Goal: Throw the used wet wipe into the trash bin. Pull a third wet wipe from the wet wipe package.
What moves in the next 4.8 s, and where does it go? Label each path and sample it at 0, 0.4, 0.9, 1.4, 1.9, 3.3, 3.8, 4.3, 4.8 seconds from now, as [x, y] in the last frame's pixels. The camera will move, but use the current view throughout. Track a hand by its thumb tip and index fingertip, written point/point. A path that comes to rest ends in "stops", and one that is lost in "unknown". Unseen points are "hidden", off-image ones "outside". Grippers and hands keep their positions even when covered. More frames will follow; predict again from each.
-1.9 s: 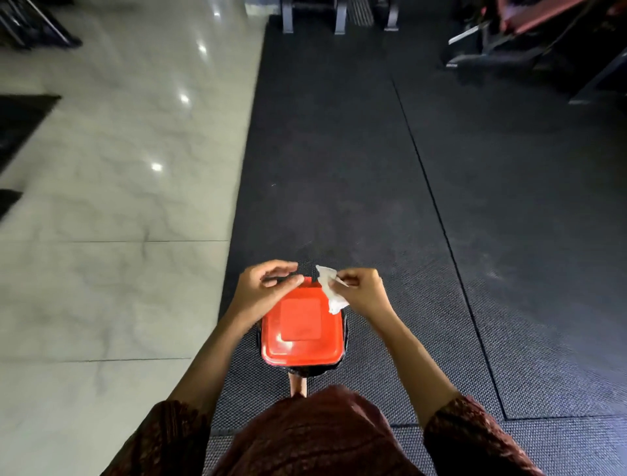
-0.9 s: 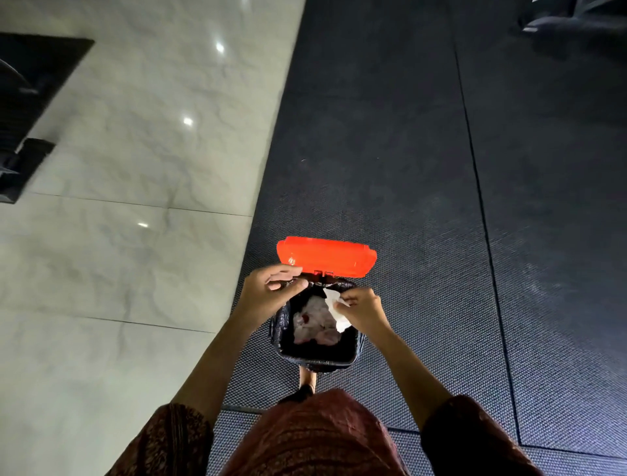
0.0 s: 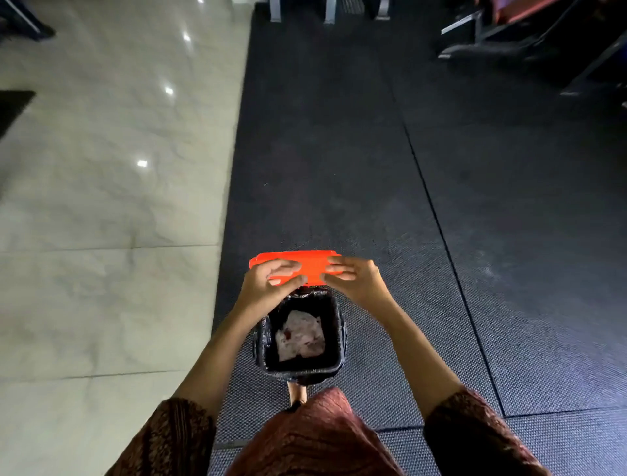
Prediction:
left hand: [305, 282]/[302, 269] [399, 298]/[396, 279] outside unknown
right hand: [322, 278]/[328, 261] [417, 303]/[431, 282] outside unknown

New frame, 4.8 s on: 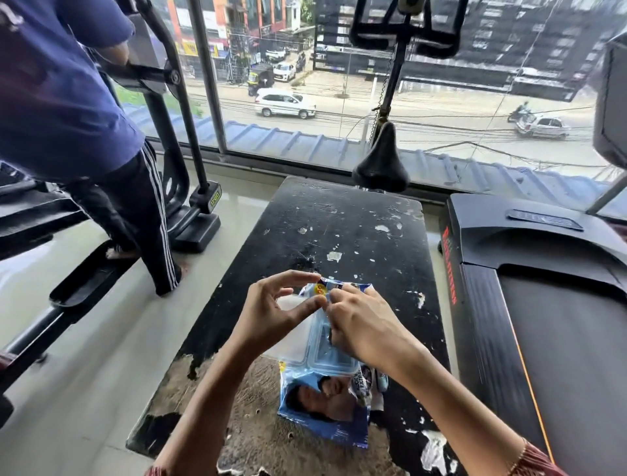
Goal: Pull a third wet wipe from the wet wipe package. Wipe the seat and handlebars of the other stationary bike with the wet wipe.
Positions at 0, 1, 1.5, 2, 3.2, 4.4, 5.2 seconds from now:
white wet wipe: hidden [334, 328] [339, 315] [336, 309] [349, 289] [323, 306] outside
left hand: [328, 300]/[326, 280] [328, 301]/[325, 279] [328, 306]/[325, 283] [330, 308]/[326, 285] [325, 313]/[321, 289] [275, 326]/[270, 300] outside
right hand: [329, 317]/[330, 319] [329, 314]/[335, 313] [339, 288]/[348, 302] [342, 284]/[338, 287] [343, 257]/[356, 240] [310, 247]/[318, 223] outside/[14, 228]

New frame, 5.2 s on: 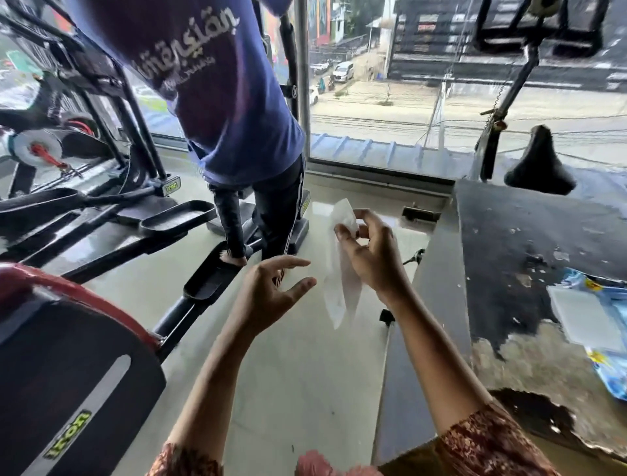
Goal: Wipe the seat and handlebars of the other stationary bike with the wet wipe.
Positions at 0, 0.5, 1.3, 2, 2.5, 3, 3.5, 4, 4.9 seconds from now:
white wet wipe: [342, 263] [350, 185] [446, 130] [475, 104] [506, 103] [523, 104] [528, 100] [518, 103] [514, 108]
left hand: [312, 280]/[309, 262] [331, 192]/[327, 184] [433, 122]/[436, 117] [464, 98]/[468, 95] [501, 99]/[507, 97] [521, 93]/[526, 98] [529, 99]/[523, 96] [527, 97]/[530, 90] [528, 103]/[532, 96]
right hand: [336, 225]/[340, 219] [351, 153]/[357, 152] [454, 109]/[460, 109] [482, 89]/[488, 91] [518, 91]/[523, 94] [537, 96]/[539, 98] [539, 100]/[540, 100] [535, 102]/[548, 103] [521, 106]/[533, 103]

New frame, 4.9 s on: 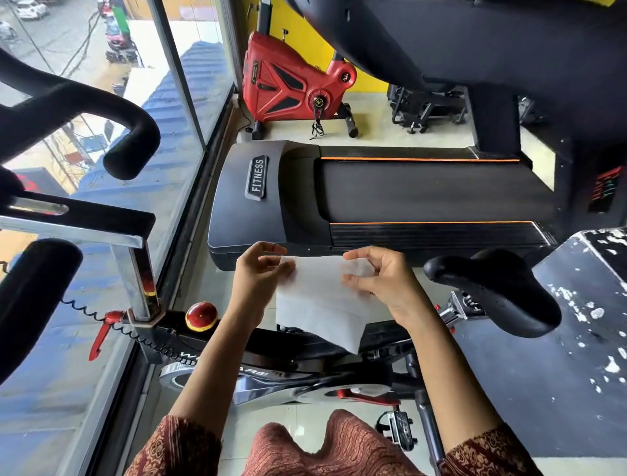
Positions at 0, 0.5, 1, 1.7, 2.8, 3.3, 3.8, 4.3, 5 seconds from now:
white wet wipe: [323, 297] [330, 289] [328, 275] [324, 264] [333, 287] [350, 282] [432, 311] [514, 265] [462, 261]
left hand: [290, 265]/[285, 255] [314, 293]/[318, 268] [307, 246]/[305, 261] [312, 246]/[323, 252] [343, 284]/[340, 259] [344, 280]/[342, 254] [378, 291]/[379, 274] [432, 271]/[431, 254] [465, 276]/[445, 256]
right hand: [339, 284]/[343, 260] [342, 294]/[342, 267] [345, 250]/[351, 261] [327, 271]/[337, 242] [338, 276]/[345, 234] [348, 274]/[350, 271] [436, 300]/[441, 296] [519, 264]/[512, 248] [468, 262]/[455, 257]

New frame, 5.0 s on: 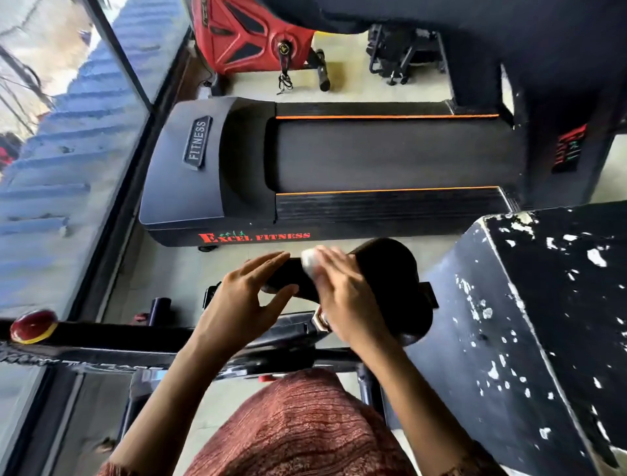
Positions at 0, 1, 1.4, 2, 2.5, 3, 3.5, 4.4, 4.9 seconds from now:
white wet wipe: [312, 263] [361, 273] [354, 289] [326, 261] [407, 261] [401, 278] [367, 298] [378, 340] [383, 343]
left hand: [297, 287]/[289, 258] [294, 286]/[286, 256] [295, 287]/[286, 257] [319, 282]/[307, 255] [388, 292]/[372, 264] [381, 307]/[379, 271] [324, 312]/[332, 278] [328, 315]/[331, 277] [352, 328]/[353, 289]
right hand: [313, 266]/[312, 256] [363, 282]/[364, 260] [354, 298]/[359, 270] [334, 259]/[325, 255] [408, 266]/[410, 253] [401, 294]/[401, 271] [371, 308]/[371, 279] [393, 346]/[387, 323] [400, 349]/[398, 329]

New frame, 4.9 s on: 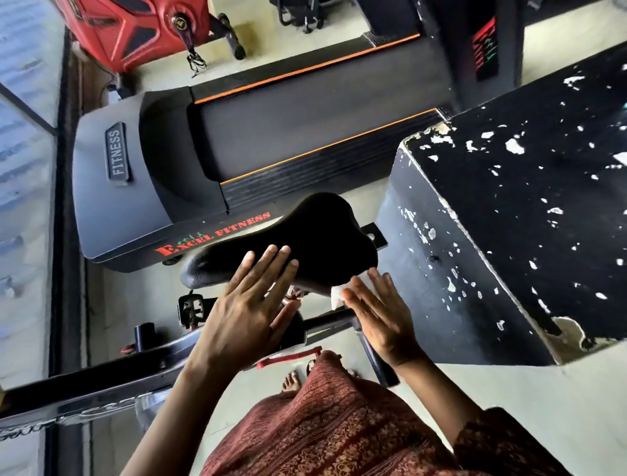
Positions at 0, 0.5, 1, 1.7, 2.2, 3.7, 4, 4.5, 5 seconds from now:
white wet wipe: [338, 296] [361, 270] [372, 251] [349, 213] [279, 229] [204, 258] [243, 236] [271, 274] [277, 275]
left hand: [295, 293]/[287, 254] [315, 286]/[306, 251] [323, 281]/[315, 248] [312, 259]/[294, 236] [283, 248]/[267, 234] [208, 294]/[197, 269] [209, 286]/[199, 263] [215, 280]/[209, 257] [218, 278]/[214, 257]
right hand: [358, 296]/[347, 278] [359, 275]/[369, 249] [370, 253]/[363, 254] [349, 210]/[360, 235] [281, 224]/[272, 220] [212, 258]/[207, 242] [239, 230]/[246, 221] [283, 280]/[261, 258] [298, 279]/[279, 254]

